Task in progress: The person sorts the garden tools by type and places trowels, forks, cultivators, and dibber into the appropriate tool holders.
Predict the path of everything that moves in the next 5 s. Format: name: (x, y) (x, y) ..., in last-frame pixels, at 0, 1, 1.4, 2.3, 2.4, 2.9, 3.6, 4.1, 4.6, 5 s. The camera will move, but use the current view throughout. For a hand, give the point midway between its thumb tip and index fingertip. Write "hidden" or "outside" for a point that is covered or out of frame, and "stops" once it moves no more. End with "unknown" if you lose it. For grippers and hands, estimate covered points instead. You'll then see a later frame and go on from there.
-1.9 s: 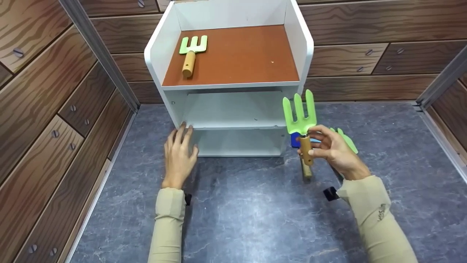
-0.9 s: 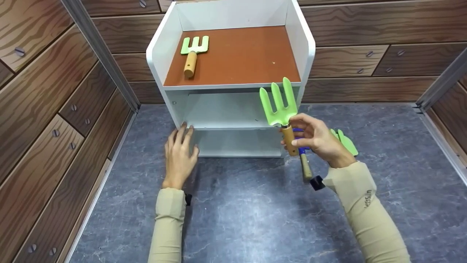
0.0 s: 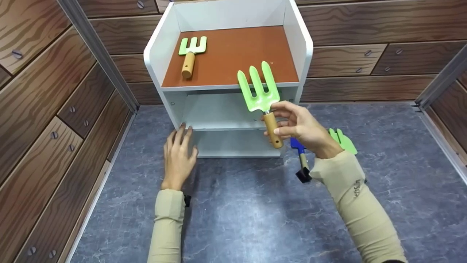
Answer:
green garden fork with wooden handle: (264, 105) (249, 82) (243, 78) (237, 64) (236, 63) (231, 56) (227, 55) (224, 54) stops
right hand: (276, 125) (260, 99) (255, 92) (248, 71) (247, 71) (245, 74) (245, 75) (242, 77) (260, 90) (270, 104)

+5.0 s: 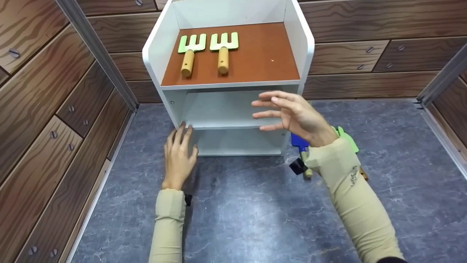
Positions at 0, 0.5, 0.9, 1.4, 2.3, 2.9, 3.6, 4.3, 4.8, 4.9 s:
right hand: (270, 102) (282, 118) (297, 122) (315, 126) (341, 136) (351, 142) (357, 148) (350, 150) (345, 156) (344, 159)

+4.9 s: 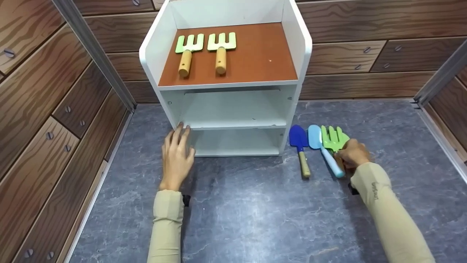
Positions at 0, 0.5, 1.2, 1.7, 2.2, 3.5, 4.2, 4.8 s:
green garden fork with wooden handle: (335, 150) (335, 150) (338, 150) (338, 150) (336, 149) (334, 139) (333, 135) (328, 132)
right hand: (342, 159) (340, 161) (340, 156) (337, 157) (338, 156) (339, 149) (337, 145) (332, 144)

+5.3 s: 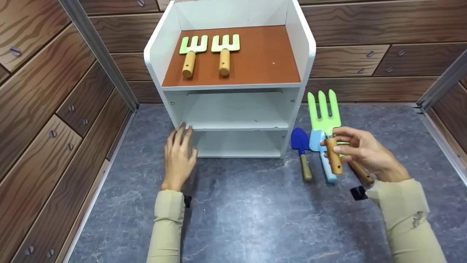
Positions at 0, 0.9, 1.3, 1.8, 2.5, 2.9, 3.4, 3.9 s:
green garden fork with wooden handle: (328, 132) (316, 129) (308, 131) (300, 127) (285, 112) (284, 106) (281, 94) (273, 76)
right hand: (333, 145) (322, 144) (315, 145) (307, 142) (294, 129) (292, 122) (288, 110) (281, 89)

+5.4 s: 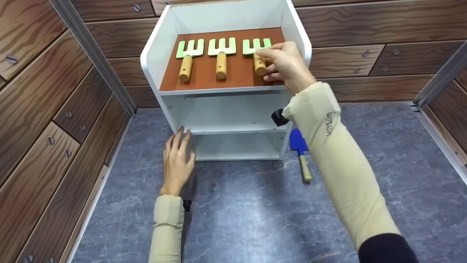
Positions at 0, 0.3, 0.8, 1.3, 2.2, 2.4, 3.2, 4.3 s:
right hand: (263, 60) (266, 57) (271, 57) (279, 68) (298, 84) (299, 90) (304, 101) (310, 117)

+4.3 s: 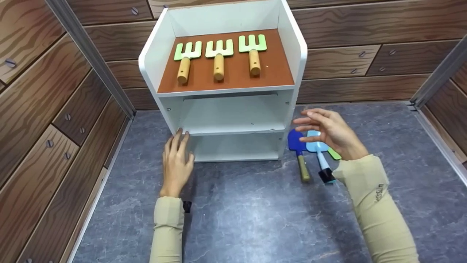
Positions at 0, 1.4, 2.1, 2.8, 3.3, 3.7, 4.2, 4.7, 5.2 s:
right hand: (307, 117) (319, 135) (317, 147) (314, 156) (311, 159) (308, 162) stops

